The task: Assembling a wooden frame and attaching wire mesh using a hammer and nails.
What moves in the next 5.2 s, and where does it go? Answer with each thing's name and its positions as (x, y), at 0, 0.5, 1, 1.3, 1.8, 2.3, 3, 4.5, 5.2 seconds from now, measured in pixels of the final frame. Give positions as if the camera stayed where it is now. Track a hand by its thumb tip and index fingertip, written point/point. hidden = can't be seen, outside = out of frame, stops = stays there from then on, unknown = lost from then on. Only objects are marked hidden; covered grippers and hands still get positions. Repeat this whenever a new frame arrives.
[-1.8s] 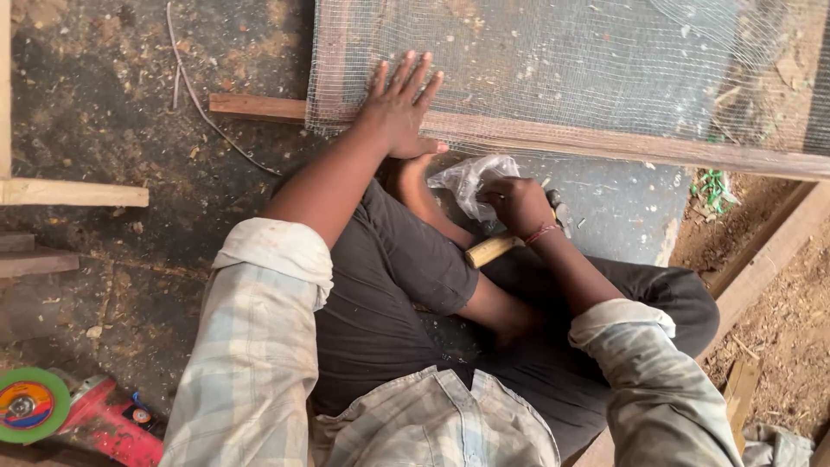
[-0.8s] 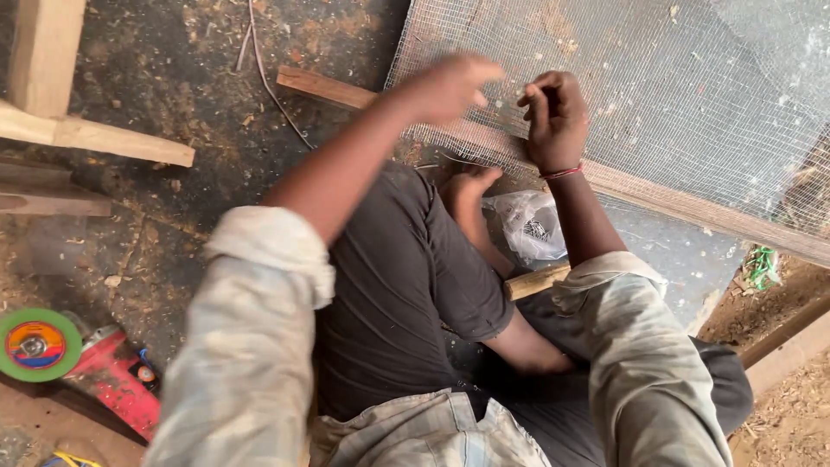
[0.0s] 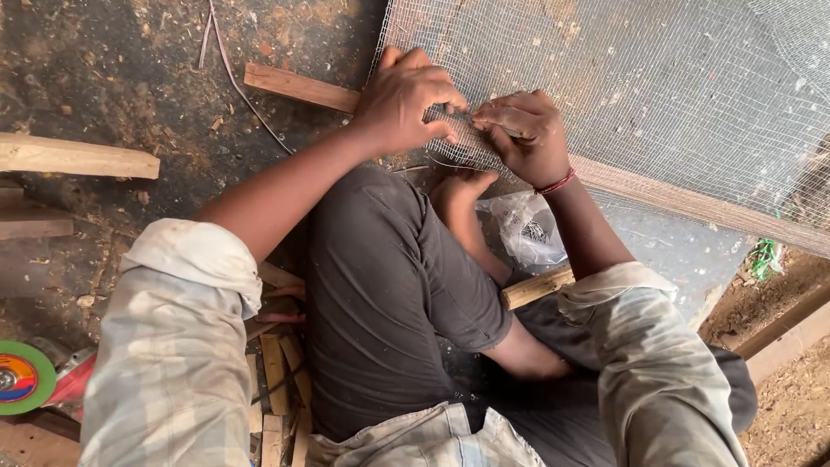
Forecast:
wooden-handled hammer: (550, 282) (550, 282) (550, 282) (550, 282) (550, 282) (550, 282) (574, 275) (510, 165) (559, 192)
small metal nail: (472, 117) (494, 103) (476, 127) (472, 127) (472, 126) (472, 132) (485, 130) hidden hidden
left hand: (459, 140)/(452, 117) (459, 166)/(457, 121) (468, 163)/(461, 118) (472, 164)/(461, 118) (471, 134)/(466, 123) (473, 139)/(461, 133) (481, 133)/(479, 128) (473, 135)/(468, 123) (466, 168)/(494, 105)
right hand: (481, 123)/(478, 118) (499, 104)/(499, 102) (486, 122)/(486, 127) (483, 130)/(483, 126) (484, 137)/(485, 132) (481, 141)/(482, 133) (584, 279)/(593, 251) (511, 203)/(525, 153) (554, 243)/(585, 186)

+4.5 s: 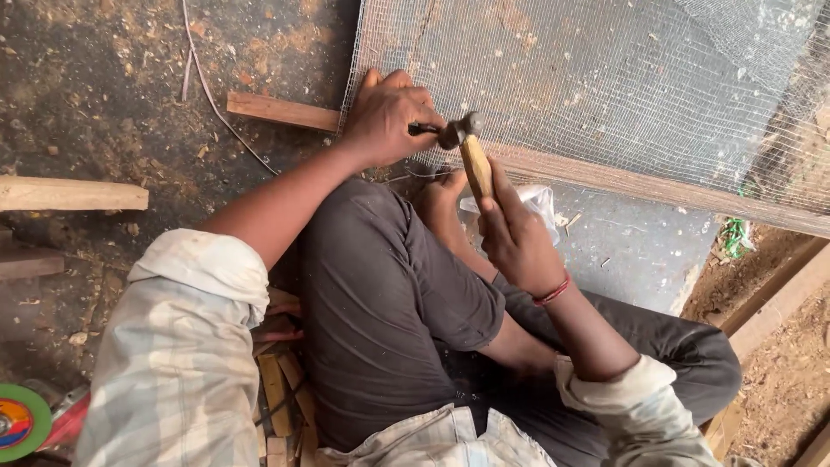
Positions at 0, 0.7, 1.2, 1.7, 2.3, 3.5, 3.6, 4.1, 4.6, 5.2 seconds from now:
wooden-handled hammer: (477, 169) (523, 191) (594, 206) (627, 253) (496, 164) (493, 176) (503, 168) (611, 238) (606, 264) (596, 265)
left hand: (444, 142)/(439, 131) (441, 174)/(462, 112) (440, 186)/(458, 112) (442, 184)/(460, 114) (443, 192)/(461, 119) (437, 192)/(458, 114) (439, 189)/(462, 112) (456, 163)/(455, 121) (528, 233)/(524, 236) (522, 234)/(518, 236)
right hand: (484, 204)/(493, 155) (524, 239)/(547, 183) (510, 239)/(535, 199) (561, 286)/(544, 285) (508, 201)/(510, 152) (505, 204)/(503, 160) (515, 199)/(519, 151) (604, 271)/(624, 229) (605, 304)/(613, 286) (577, 173)/(584, 122)

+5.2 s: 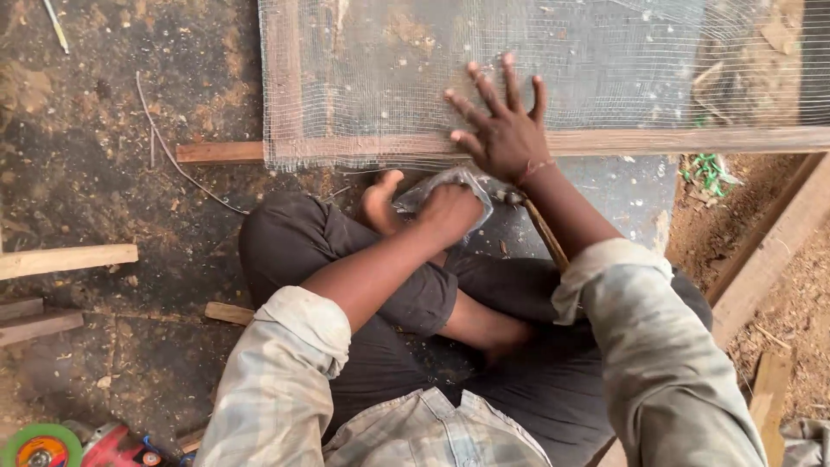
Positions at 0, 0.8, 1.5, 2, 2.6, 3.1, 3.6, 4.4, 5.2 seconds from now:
wooden-handled hammer: (539, 226) (539, 226) (539, 226) (539, 226) (539, 226) (534, 225) (503, 149) (496, 141) (551, 106)
small metal nail: hidden hidden (450, 120) (456, 135) (454, 137) (454, 141) (454, 140) (450, 146) hidden
left hand: (464, 211)/(462, 214) (471, 202)/(468, 199) (446, 121)/(449, 112) (450, 135)/(456, 131) (454, 140)/(453, 135) (452, 143)/(452, 136) (452, 142)/(447, 111) (449, 144)/(440, 98) (452, 163)/(453, 95)
right hand: (451, 135)/(448, 92) (457, 98)/(459, 65) (461, 101)/(463, 67) (458, 103)/(461, 70) (502, 138)/(525, 81) (533, 250)/(541, 230) (506, 191)/(518, 139) (499, 190)/(510, 143) (533, 173)/(571, 114)

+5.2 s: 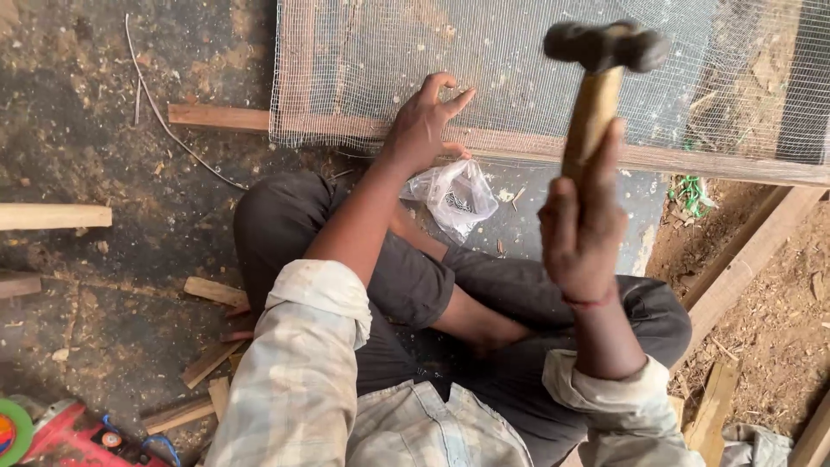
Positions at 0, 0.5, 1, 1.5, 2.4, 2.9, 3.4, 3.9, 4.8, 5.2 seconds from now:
wooden-handled hammer: (593, 114) (643, 105) (577, 65) (574, 77) (555, 221) (569, 249) (565, 266) (552, 265) stops
wooden frame with wire mesh: (532, 71) (532, 71) (532, 71) (532, 71) (532, 71) (571, 70) (585, 53) (492, 45) (527, 56) (512, 56)
left hand: (465, 159)/(475, 90) (466, 161)/(476, 90) (464, 168)/(475, 90) (464, 169)/(475, 88) (450, 174)/(470, 89) (254, 162)/(246, 106) (250, 129)/(253, 108) (142, 118)/(135, 75) (492, 153)/(482, 80) (493, 139)/(479, 73)
right hand: (566, 179)/(613, 124) (603, 184)/(667, 127) (583, 123)/(601, 53) (565, 150)/(568, 115) (566, 250)/(565, 226) (564, 240)/(555, 221) (565, 259)/(553, 255) (546, 259)/(539, 254) (621, 206)/(585, 216) (617, 197)/(594, 219)

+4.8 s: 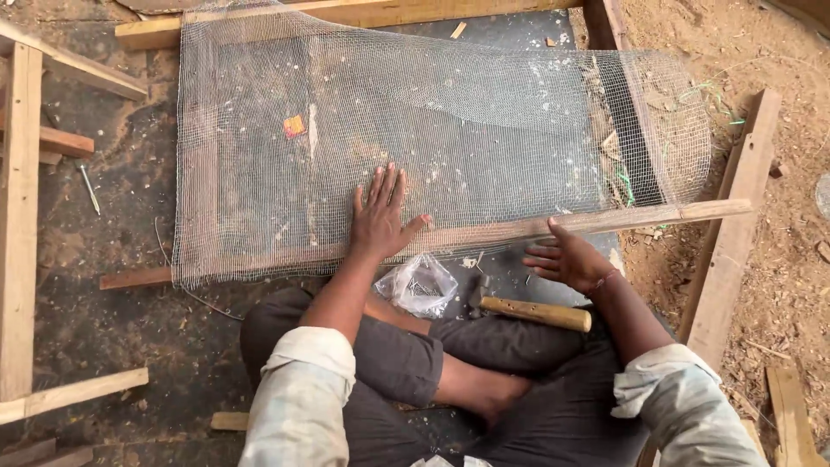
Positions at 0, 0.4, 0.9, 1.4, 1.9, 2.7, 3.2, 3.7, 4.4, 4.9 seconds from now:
wooden-handled hammer: (524, 309) (524, 309) (524, 309) (524, 309) (524, 309) (524, 309) (524, 309) (524, 309) (524, 309) (497, 311)
wooden frame with wire mesh: (421, 143) (409, 147) (386, 156) (380, 188) stops
small metal nail: hidden hidden hidden hidden hidden (377, 217) (415, 216) (410, 224) (414, 228) (413, 231)
left hand: (427, 218)/(398, 170) (422, 208)/(394, 167) (418, 191)/(391, 159) (407, 196)/(392, 164) (436, 282)/(435, 283) (377, 219)/(377, 216) (410, 215)/(412, 209) (405, 224)/(409, 219) (407, 226)/(410, 223) (411, 231)/(413, 220)
right hand: (553, 221)/(536, 240) (553, 215)/(546, 240) (451, 231)/(447, 199) (441, 254)/(433, 208) (440, 254)/(428, 206) (445, 255)/(429, 207) (446, 251)/(430, 206) (445, 254)/(428, 210) (448, 254)/(429, 211) (501, 343)/(501, 298)

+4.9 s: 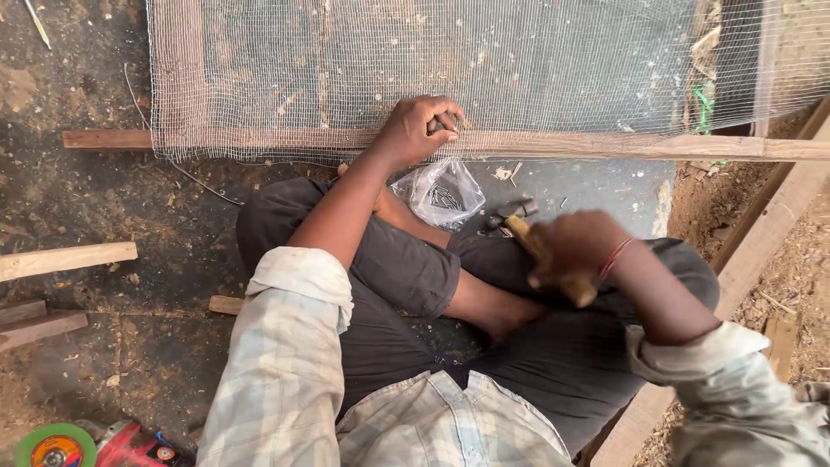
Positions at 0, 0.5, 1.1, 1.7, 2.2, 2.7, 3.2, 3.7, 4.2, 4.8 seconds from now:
wooden-handled hammer: (534, 244) (503, 164) (499, 136) (494, 142) (529, 130) (519, 121) (510, 132) (480, 162) (548, 217) (585, 223)
left hand: (455, 134)/(460, 120) (452, 137)/(457, 97) (451, 137)/(453, 100) (449, 172)/(461, 76) (450, 165)/(461, 78) (450, 166)/(460, 78) (449, 171)/(455, 77) (441, 174)/(452, 76) (446, 164)/(453, 75) (440, 190)/(438, 193)
right hand: (532, 279)/(541, 230) (522, 221)/(516, 174) (510, 192)/(514, 144) (504, 197)/(507, 151) (537, 193)/(561, 145) (525, 187)/(544, 135) (515, 197)/(519, 151) (501, 196)/(498, 153) (566, 235)/(566, 219) (621, 173)/(624, 166)

